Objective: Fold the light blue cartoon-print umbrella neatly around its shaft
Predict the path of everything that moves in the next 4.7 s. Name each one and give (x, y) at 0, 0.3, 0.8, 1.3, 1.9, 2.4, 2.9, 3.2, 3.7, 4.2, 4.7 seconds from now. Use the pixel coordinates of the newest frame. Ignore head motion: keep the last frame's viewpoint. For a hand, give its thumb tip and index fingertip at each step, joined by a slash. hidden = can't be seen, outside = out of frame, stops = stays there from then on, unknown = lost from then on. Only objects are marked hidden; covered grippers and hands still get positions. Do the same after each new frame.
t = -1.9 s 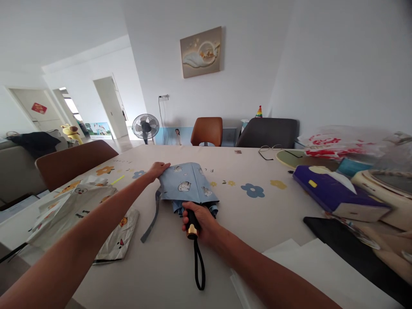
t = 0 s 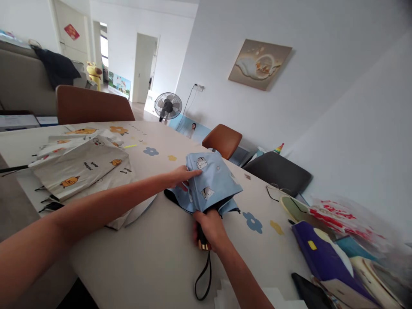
light blue cartoon-print umbrella: (207, 187) (207, 192) (205, 195) (207, 196) (209, 202) (205, 196) (203, 193) (202, 191) (201, 194) stops
left hand: (204, 172)/(195, 177) (208, 188)/(202, 192) (205, 190)/(200, 191) (206, 187)/(194, 191) (226, 188)/(226, 186) (221, 170)/(221, 170) (188, 151)/(193, 147) (188, 154)/(198, 153) (188, 154)/(192, 151) (185, 205)/(190, 189) (183, 200)/(190, 186)
right hand: (194, 217)/(196, 220) (191, 214)/(193, 216) (191, 203)/(187, 210) (189, 210)/(192, 214) (189, 210)/(190, 213) (190, 208)/(189, 214) (189, 207)/(188, 215) (189, 207)/(188, 213) stops

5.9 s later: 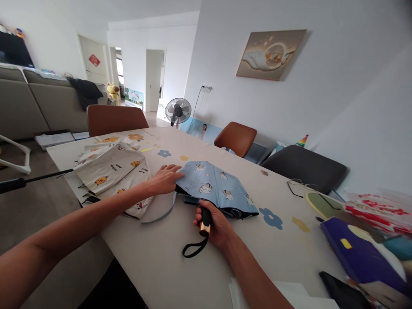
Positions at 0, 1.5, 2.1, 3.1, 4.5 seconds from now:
left hand: (172, 182)/(187, 177) (195, 194)/(213, 196) (200, 177)/(197, 174) (215, 183)/(206, 188) (192, 156)/(198, 159)

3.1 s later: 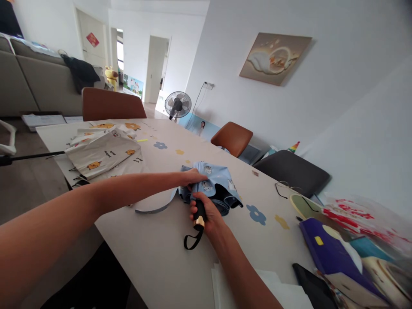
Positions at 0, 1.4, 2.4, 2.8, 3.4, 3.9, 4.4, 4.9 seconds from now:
light blue cartoon-print umbrella: (207, 187) (202, 184) (201, 186) (199, 186) (199, 186) (198, 184) (195, 183) (195, 182)
left hand: (208, 177)/(199, 182) (189, 148)/(194, 152) (206, 187)/(220, 181) (196, 186)/(215, 177) (199, 186)/(214, 177) (187, 183)/(206, 188) (188, 181)/(201, 187) (189, 183)/(205, 189)

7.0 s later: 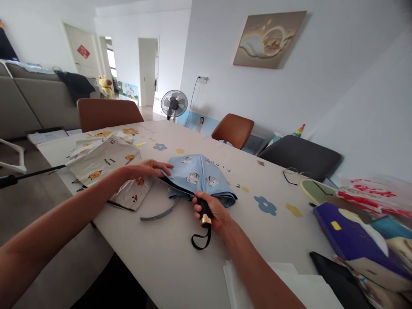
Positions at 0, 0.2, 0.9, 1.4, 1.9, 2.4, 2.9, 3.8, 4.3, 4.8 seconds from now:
left hand: (163, 176)/(170, 176) (168, 175)/(175, 170) (217, 177)/(222, 172) (228, 188)/(230, 192) (227, 151)/(231, 151) (182, 151)/(184, 153) (159, 172)/(162, 178) (204, 179)/(209, 182) (203, 179)/(205, 185) (200, 177)/(207, 172)
right hand: (195, 192)/(197, 196) (195, 193)/(198, 198) (193, 195)/(196, 199) (195, 196)/(197, 199) (194, 195)/(196, 201) (193, 194)/(196, 200) (193, 195)/(196, 200) (210, 180)/(195, 196) (199, 184)/(194, 197) (192, 196)/(195, 202)

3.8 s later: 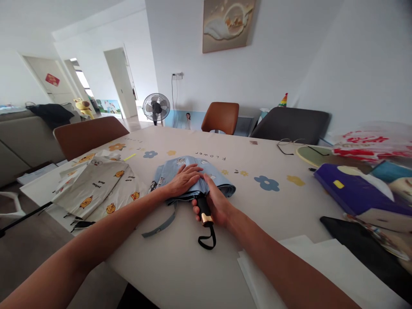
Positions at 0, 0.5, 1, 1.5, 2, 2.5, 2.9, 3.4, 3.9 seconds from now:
light blue cartoon-print umbrella: (196, 180) (196, 181) (196, 177) (201, 172) (206, 174) (212, 152) (190, 156) (195, 153) (202, 152)
left hand: (198, 176)/(205, 177) (198, 176)/(202, 181) (194, 175)/(200, 168) (185, 166)/(183, 153) (194, 179)/(199, 164) (206, 193)/(217, 189) (211, 186)/(203, 171) (182, 164)/(185, 167) (167, 155)/(172, 158)
right hand: (204, 175)/(194, 195) (193, 182)/(192, 196) (191, 196)/(194, 202) (198, 191)/(201, 198) (205, 178)/(206, 185) (227, 153)/(230, 165) (210, 159)/(215, 174) (218, 157)/(219, 161) (229, 152)/(235, 160)

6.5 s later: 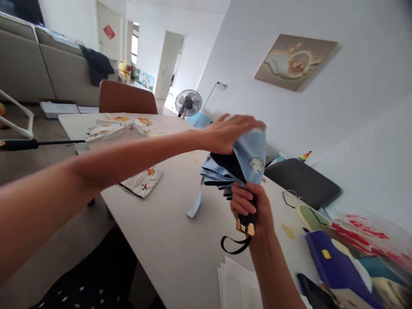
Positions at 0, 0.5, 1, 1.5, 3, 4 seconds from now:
light blue cartoon-print umbrella: (239, 163) (250, 157) (231, 162) (214, 183) (213, 185) (213, 189)
left hand: (235, 151)/(252, 136) (223, 156)/(227, 163) (203, 147)/(217, 162) (192, 171)/(190, 169) (203, 185)/(210, 177) (232, 176)/(231, 177)
right hand: (245, 185)/(249, 192) (257, 183)/(262, 197) (236, 185)/(240, 197) (207, 192)/(208, 198) (204, 191)/(198, 199) (204, 192)/(199, 200)

